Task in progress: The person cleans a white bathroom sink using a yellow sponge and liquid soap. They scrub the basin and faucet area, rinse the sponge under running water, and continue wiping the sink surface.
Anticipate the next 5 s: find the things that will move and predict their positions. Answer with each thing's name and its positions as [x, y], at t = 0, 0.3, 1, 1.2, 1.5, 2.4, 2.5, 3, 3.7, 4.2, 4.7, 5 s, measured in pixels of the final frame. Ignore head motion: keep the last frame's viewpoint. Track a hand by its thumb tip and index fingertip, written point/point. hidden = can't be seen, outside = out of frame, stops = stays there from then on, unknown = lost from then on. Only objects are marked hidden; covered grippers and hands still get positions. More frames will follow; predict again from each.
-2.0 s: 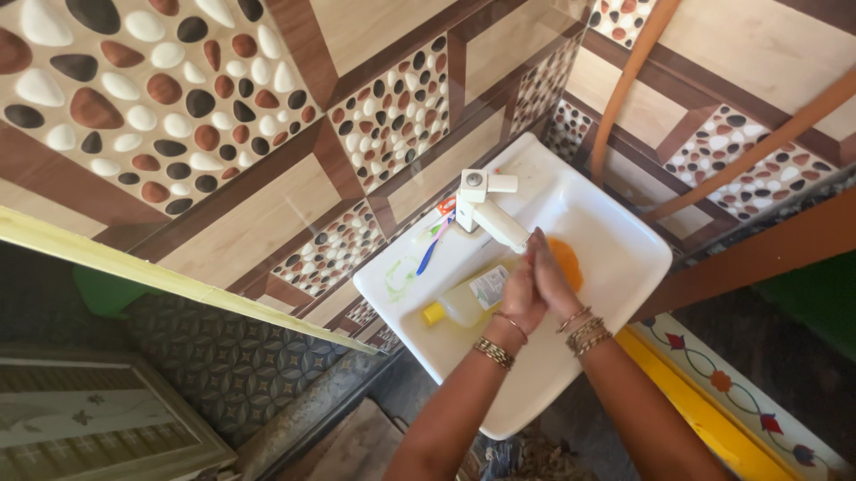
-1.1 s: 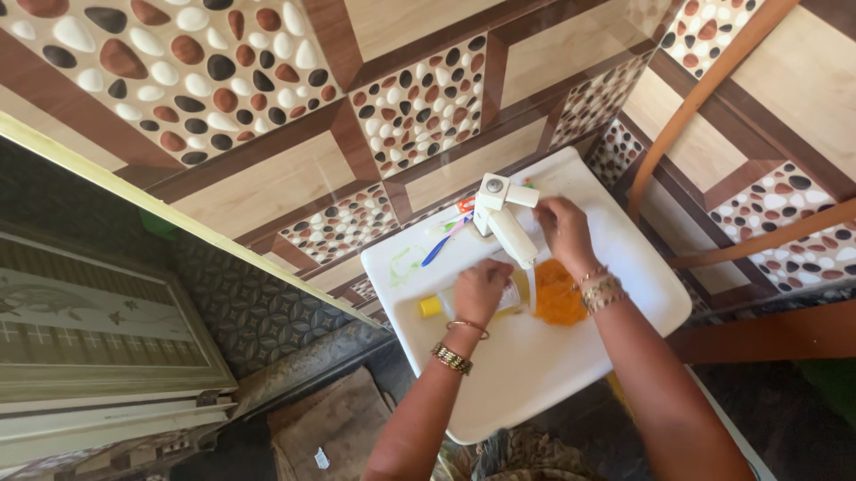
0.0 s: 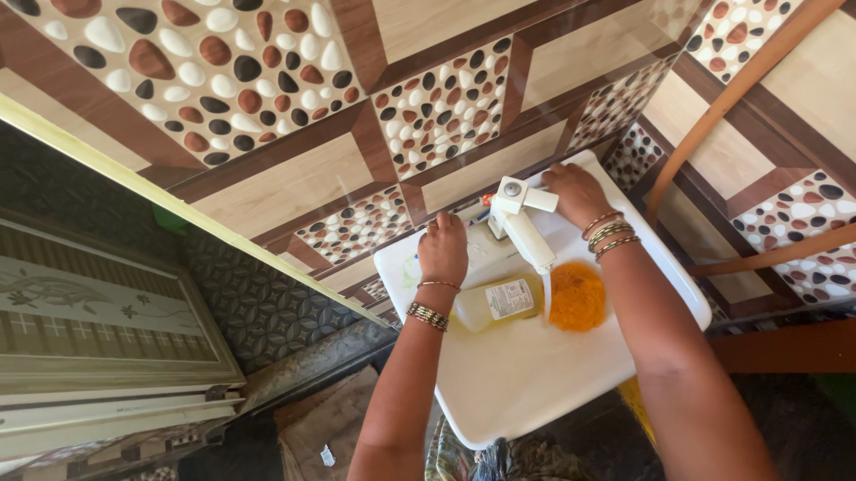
bunch of colorful toothbrushes: [459, 222] [470, 228] [525, 277] [548, 280] [543, 281] [542, 278] [544, 279] [530, 288] [526, 281] [531, 279] [557, 283] [521, 305]
small red toothpaste tube: [487, 200] [487, 200] [487, 200] [487, 200] [487, 200] [487, 200] [487, 200] [487, 200] [487, 200] [487, 200] [505, 232] [516, 251]
left hand: [458, 231]/[452, 228] [463, 266]/[453, 262] [530, 296]/[532, 298] [549, 302]/[552, 297] [540, 304]/[541, 287] [530, 301]/[526, 294] [531, 304]/[529, 294] [517, 306]/[513, 285] [518, 303]/[507, 286] [528, 305]/[514, 286] [490, 334]/[485, 282] [486, 312]/[485, 288]
right hand: [551, 192]/[548, 188] [557, 211]/[554, 207] [543, 282]/[540, 290] [563, 285]/[563, 289] [544, 299]/[553, 297] [563, 288]/[550, 283] [561, 286]/[545, 281] [531, 276]/[529, 290] [527, 277]/[528, 265] [520, 273]/[508, 275] [562, 258]/[563, 260] [518, 279]/[516, 277]

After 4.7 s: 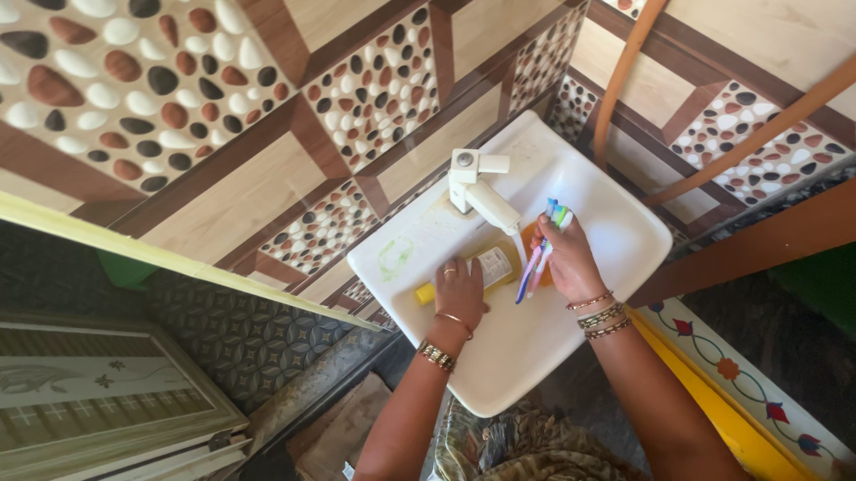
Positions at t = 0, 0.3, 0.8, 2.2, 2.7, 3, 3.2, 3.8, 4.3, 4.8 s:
bunch of colorful toothbrushes: [543, 246] [508, 276] [520, 269] [538, 270] [532, 287] [531, 298] [545, 312] [612, 406] outside outside
small red toothpaste tube: [503, 249] [510, 249] [523, 250] hidden hidden hidden hidden [615, 349] outside outside
white faucet lever handle: [494, 163] [494, 163] [494, 163] [483, 183] [478, 182] [480, 177] [498, 180] [481, 198] stops
left hand: [487, 309]/[473, 259] [480, 289]/[474, 266] [517, 225]/[528, 237] [520, 206]/[514, 208] [518, 213]/[514, 211] [518, 212]/[513, 213] [533, 221]/[530, 222] [605, 311]/[604, 298] outside outside
right hand: [542, 219]/[544, 221] [503, 249]/[502, 248] [534, 245]/[530, 239] [521, 246]/[515, 247] [523, 263]/[514, 254] [542, 264]/[543, 254] [550, 282]/[551, 273] [595, 356]/[595, 345] outside outside

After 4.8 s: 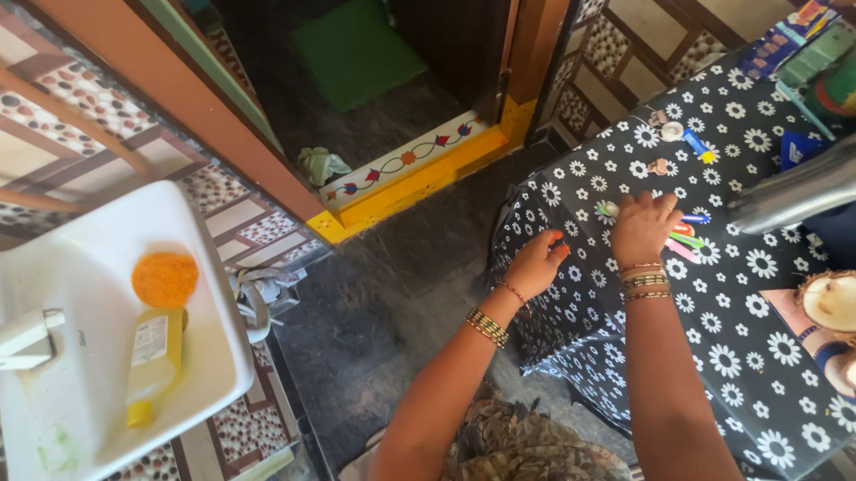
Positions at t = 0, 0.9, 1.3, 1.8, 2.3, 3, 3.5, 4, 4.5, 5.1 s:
orange round scrub sponge: [165, 278] [165, 278] [165, 278] [162, 300] [174, 255] [188, 244] [220, 319] [90, 450] [121, 449] [86, 386]
liquid soap bottle with yellow cap: [154, 359] [154, 359] [154, 359] [140, 379] [149, 365] [158, 337] [92, 426] outside outside outside
bunch of colorful toothbrushes: [665, 230] [649, 285] hidden hidden hidden hidden hidden hidden hidden hidden
small red toothpaste tube: [682, 230] [672, 288] hidden hidden hidden hidden hidden hidden hidden hidden
left hand: [564, 248]/[558, 236] [446, 258]/[431, 239] [241, 332]/[236, 329] [184, 402]/[130, 391] [147, 404]/[122, 395] [149, 321]/[121, 345] [96, 428]/[53, 457] outside outside outside
right hand: [631, 214]/[630, 206] [431, 231]/[427, 215] [248, 331]/[235, 322] [166, 320]/[136, 316] [169, 273]/[159, 271] [182, 262]/[173, 257] [226, 323]/[207, 328] [108, 480]/outside [117, 471]/outside [85, 424]/[39, 439]

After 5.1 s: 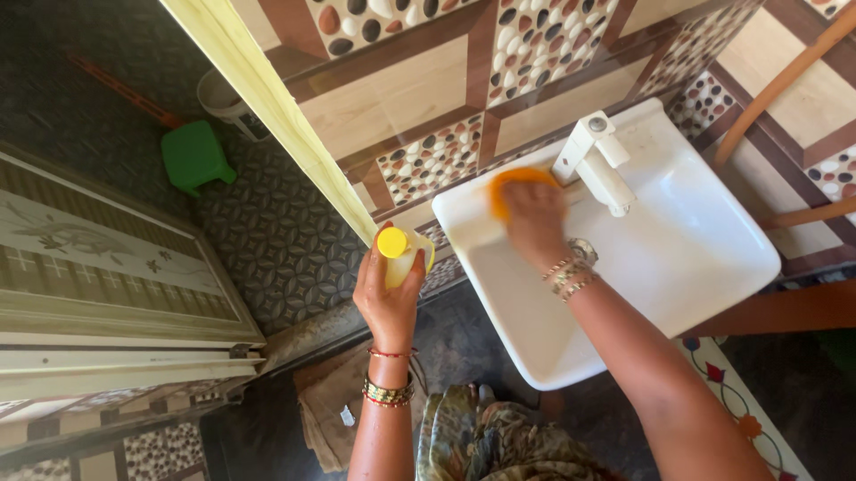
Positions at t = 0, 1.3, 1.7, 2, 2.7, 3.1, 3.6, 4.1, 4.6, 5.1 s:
orange round scrub sponge: [523, 195] [510, 203] [544, 206] [618, 176] [633, 136] [615, 141] [670, 109] [615, 130] [613, 123] [611, 118]
liquid soap bottle with yellow cap: [403, 257] [414, 237] [471, 196] [521, 164] [532, 153] [527, 153] [529, 145] stops
left hand: [418, 250]/[387, 226] [430, 235]/[400, 209] [485, 199]/[456, 171] [531, 169]/[502, 139] [543, 173]/[516, 158] [542, 179]/[516, 160] [542, 175]/[515, 158] [540, 171]/[516, 156] stops
right hand: [507, 216]/[496, 187] [496, 222]/[474, 200] [532, 232]/[520, 200] [593, 194]/[603, 163] [609, 153]/[614, 137] [599, 175]/[596, 151] [644, 132]/[654, 104] [592, 160]/[592, 141] [596, 160]/[590, 132] [599, 150]/[597, 117]

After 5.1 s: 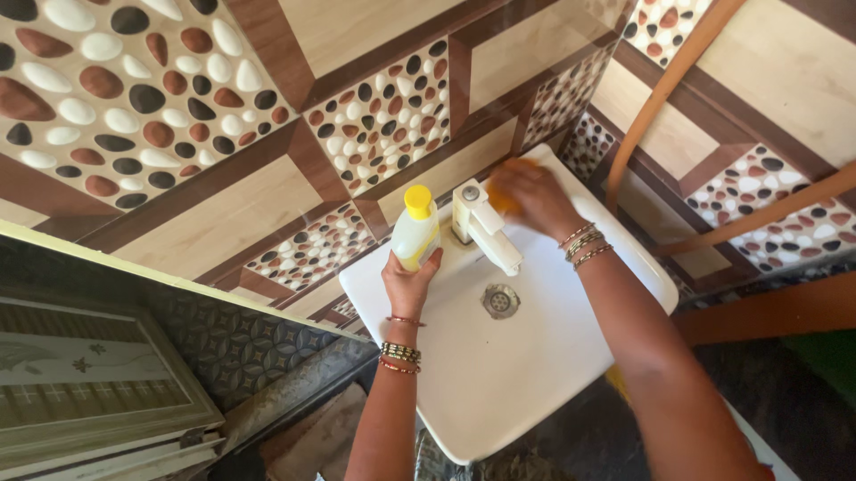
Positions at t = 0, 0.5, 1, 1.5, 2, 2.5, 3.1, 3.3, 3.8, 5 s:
orange round scrub sponge: [510, 186] [515, 207] [553, 184] [542, 181] [506, 196] [513, 243] [431, 264] [379, 309] [400, 283] [442, 285]
liquid soap bottle with yellow cap: [415, 231] [416, 231] [416, 234] [424, 232] [423, 237] [409, 242] [353, 289] [321, 307] [308, 318] [357, 291]
left hand: [440, 249]/[418, 236] [441, 249]/[419, 237] [444, 252]/[422, 236] [449, 255]/[427, 239] [448, 261]/[425, 243] [429, 261]/[406, 245] [368, 306]/[340, 284] [350, 322]/[331, 305] [339, 332]/[322, 321] [384, 308]/[362, 291]
right hand: [507, 215]/[497, 185] [504, 242]/[496, 211] [525, 214]/[530, 184] [529, 194]/[529, 177] [500, 208]/[494, 195] [494, 278]/[496, 243] [413, 296]/[414, 265] [381, 344]/[371, 314] [395, 310]/[390, 279] [444, 316]/[427, 282]

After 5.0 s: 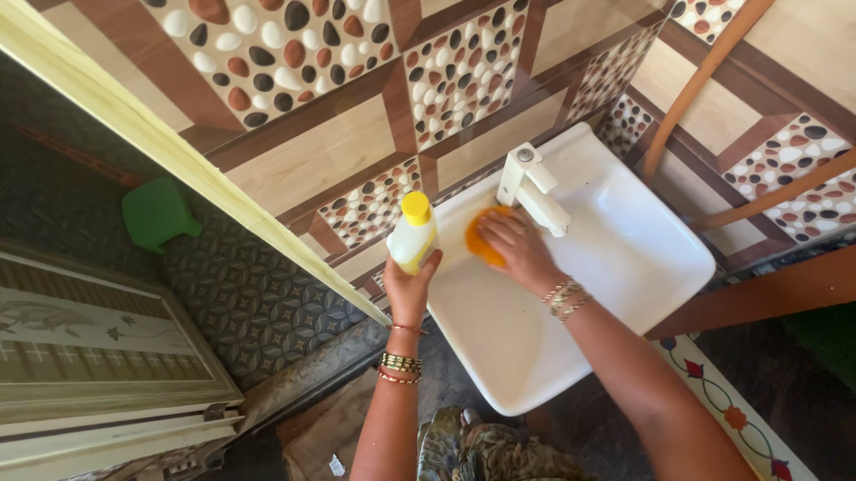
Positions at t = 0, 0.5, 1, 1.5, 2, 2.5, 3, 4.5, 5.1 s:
orange round scrub sponge: [492, 235] [560, 156] [614, 137] [590, 196] [592, 184] [517, 249] [497, 262] [453, 282] [471, 304]
liquid soap bottle with yellow cap: [412, 237] [461, 194] [465, 195] [469, 189] [471, 184] [472, 190] [471, 186] [489, 186] [489, 186]
left hand: [438, 254]/[415, 238] [484, 217]/[462, 199] [494, 217]/[475, 200] [498, 213]/[477, 194] [498, 215]/[477, 195] [497, 221]/[472, 192] [494, 217]/[464, 197] [403, 280]/[409, 252] [421, 280]/[417, 255]
right hand: [492, 267]/[479, 231] [551, 169]/[547, 155] [596, 160]/[602, 135] [559, 223]/[579, 197] [583, 180]/[611, 174] [531, 222]/[525, 219] [487, 259]/[510, 244] [462, 306]/[450, 280] [470, 296]/[460, 286]

